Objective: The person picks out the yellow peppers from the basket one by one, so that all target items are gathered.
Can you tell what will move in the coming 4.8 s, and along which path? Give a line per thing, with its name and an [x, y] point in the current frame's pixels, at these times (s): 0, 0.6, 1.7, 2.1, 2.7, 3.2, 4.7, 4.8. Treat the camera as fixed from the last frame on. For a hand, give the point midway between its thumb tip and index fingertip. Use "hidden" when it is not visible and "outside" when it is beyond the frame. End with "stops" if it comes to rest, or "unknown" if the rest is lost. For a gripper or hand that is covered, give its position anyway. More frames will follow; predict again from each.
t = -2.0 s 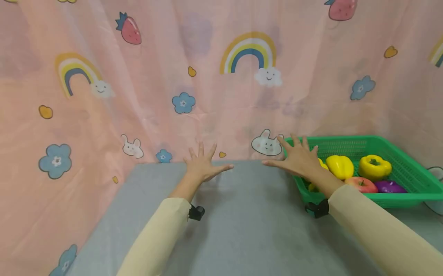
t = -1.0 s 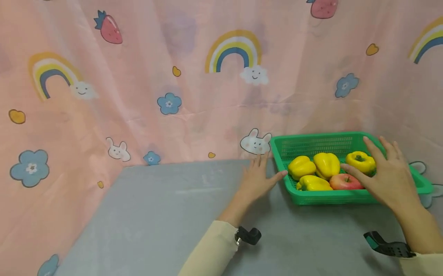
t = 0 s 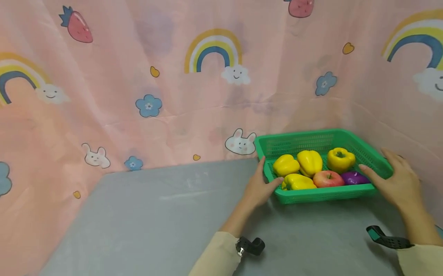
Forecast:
green plastic basket: [321, 166] [320, 166] [291, 160] [272, 160] [242, 161] [225, 162] [219, 168] [219, 168]
left hand: [278, 165] [274, 166] [245, 164] [227, 166] [198, 169] [181, 169] [174, 174] [174, 173]
right hand: [377, 157] [381, 161] [346, 159] [326, 159] [297, 159] [276, 160] [271, 157] [271, 155]

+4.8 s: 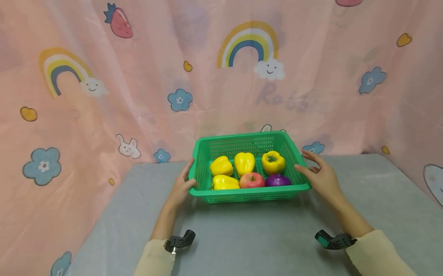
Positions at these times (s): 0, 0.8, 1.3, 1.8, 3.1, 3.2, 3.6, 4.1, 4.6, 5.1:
yellow bell pepper: [226, 183] [226, 183] [226, 183] [226, 183] [228, 175] [229, 175] [230, 175] [230, 170] [230, 170] [229, 166]
left hand: [201, 169] [202, 169] [203, 164] [224, 168] [233, 168] [235, 169] [237, 173] [234, 166] [236, 166] [237, 163]

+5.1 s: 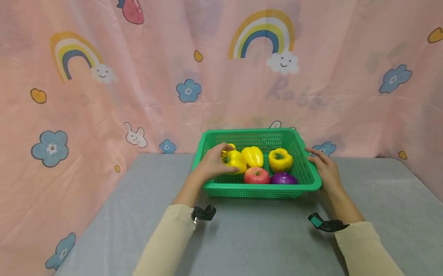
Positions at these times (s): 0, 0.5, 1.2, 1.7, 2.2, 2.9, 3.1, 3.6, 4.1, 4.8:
yellow bell pepper: [235, 162] [230, 158] [216, 149] [197, 146] [194, 149] [194, 146] [194, 145] [187, 144] [179, 143] [181, 145]
left hand: [243, 159] [240, 149] [225, 150] [207, 140] [200, 142] [203, 141] [204, 141] [195, 140] [187, 139] [189, 141]

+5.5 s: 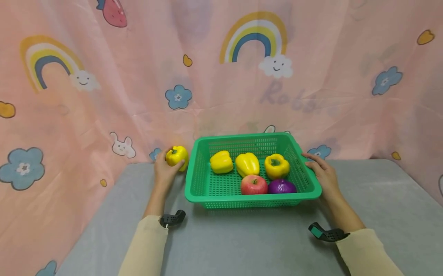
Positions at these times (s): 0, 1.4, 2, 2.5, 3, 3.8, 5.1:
left hand: [185, 153] [185, 156] [186, 148] [199, 143] [219, 143] [235, 152] [235, 156]

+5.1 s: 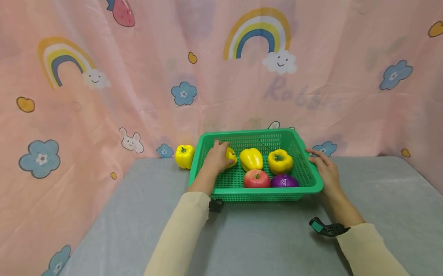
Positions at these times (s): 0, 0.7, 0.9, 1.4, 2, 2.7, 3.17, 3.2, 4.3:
yellow bell pepper: [229, 157] [229, 161] [228, 162] [231, 161] [232, 156] [222, 147] [212, 145] [212, 145] [183, 142]
left hand: [238, 152] [237, 155] [237, 154] [243, 158] [244, 153] [234, 143] [222, 140] [222, 140] [196, 140]

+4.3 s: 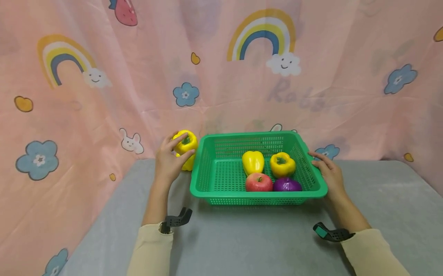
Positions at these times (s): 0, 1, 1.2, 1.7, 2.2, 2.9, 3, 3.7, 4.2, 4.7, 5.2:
yellow bell pepper: [185, 143] [163, 148] [162, 150] [164, 157] [164, 162] stops
left hand: [198, 142] [174, 144] [173, 147] [173, 153] [173, 158] [174, 158] [174, 158] [170, 152] [172, 140] [193, 136] [234, 147]

